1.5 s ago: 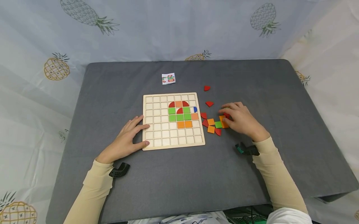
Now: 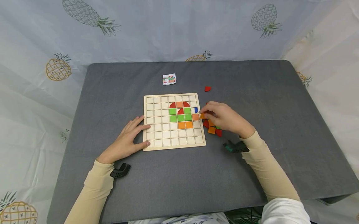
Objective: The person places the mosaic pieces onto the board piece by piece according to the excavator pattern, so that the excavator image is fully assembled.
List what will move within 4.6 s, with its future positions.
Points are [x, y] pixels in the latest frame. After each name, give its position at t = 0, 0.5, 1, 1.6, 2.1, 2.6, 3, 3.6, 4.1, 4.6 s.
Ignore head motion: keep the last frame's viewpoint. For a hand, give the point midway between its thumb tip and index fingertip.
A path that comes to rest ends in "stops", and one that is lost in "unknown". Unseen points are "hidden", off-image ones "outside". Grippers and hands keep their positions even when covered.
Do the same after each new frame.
orange square tile: [203, 116] [192, 125] [190, 131] stops
orange square tile: [211, 123] [211, 123] [211, 123] [211, 123] [211, 123] [211, 123] [211, 123] [212, 119] [212, 116] [203, 113]
right hand: [202, 116] [192, 126] [188, 131] [188, 134] [189, 135] [200, 125] [213, 122] [210, 121] [211, 118] [201, 116]

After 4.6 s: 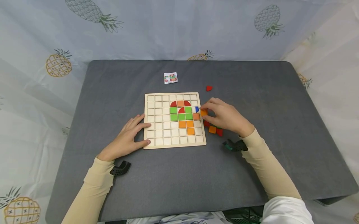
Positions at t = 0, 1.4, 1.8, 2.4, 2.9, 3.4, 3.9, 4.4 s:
orange square tile: [204, 113] [183, 131] stops
red quarter-circle tile: [212, 104] [212, 104] [212, 104] [212, 104] [211, 103] [212, 104] [208, 107] [200, 117]
right hand: [203, 116] [181, 133] [181, 133] [193, 119] [213, 104] [213, 106] [210, 108] [201, 117]

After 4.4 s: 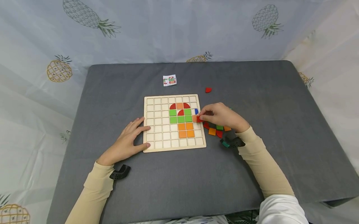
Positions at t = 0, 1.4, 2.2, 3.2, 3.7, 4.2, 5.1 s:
red quarter-circle tile: [199, 119] [197, 126] stops
red quarter-circle tile: [205, 116] [205, 116] [206, 114] [205, 118] [205, 114] [207, 109] [198, 127]
right hand: [200, 119] [206, 112] [206, 114] [204, 119] [205, 111] [206, 110] [196, 131]

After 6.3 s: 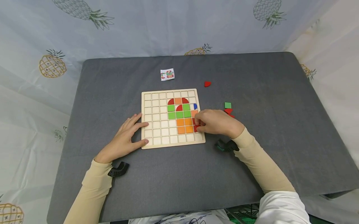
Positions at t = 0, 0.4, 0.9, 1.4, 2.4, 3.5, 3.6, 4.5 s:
red quarter-circle tile: [207, 84] [207, 84] [207, 84] [207, 84] [207, 84] [196, 86] [194, 86] [176, 107]
right hand: [199, 130] [199, 125] [198, 126] [202, 106] [205, 84] [197, 85] [195, 86] [177, 107]

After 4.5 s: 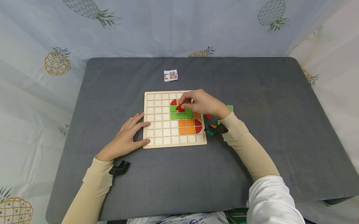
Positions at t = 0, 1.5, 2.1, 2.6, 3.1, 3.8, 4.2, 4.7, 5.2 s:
red quarter-circle tile: [209, 116] hidden hidden [209, 115] [208, 116] [187, 112] [177, 125] [176, 130] [175, 130]
red quarter-circle tile: [179, 108] [175, 124] stops
right hand: [181, 107] [175, 124] [192, 108] [209, 116] [206, 116] [185, 115] [175, 127] [172, 130] [172, 133]

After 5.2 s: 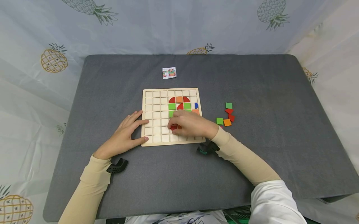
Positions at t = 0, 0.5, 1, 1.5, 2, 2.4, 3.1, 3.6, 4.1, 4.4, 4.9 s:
orange square tile: [212, 126] [212, 126] [212, 126] [212, 126] [212, 126] [212, 126] [212, 126] [210, 123] [208, 101] [208, 101] [196, 97]
right hand: [171, 131] [172, 129] [190, 106] [215, 95] [227, 100] [231, 103] [218, 104] [209, 107] [210, 95] [207, 100] [197, 97]

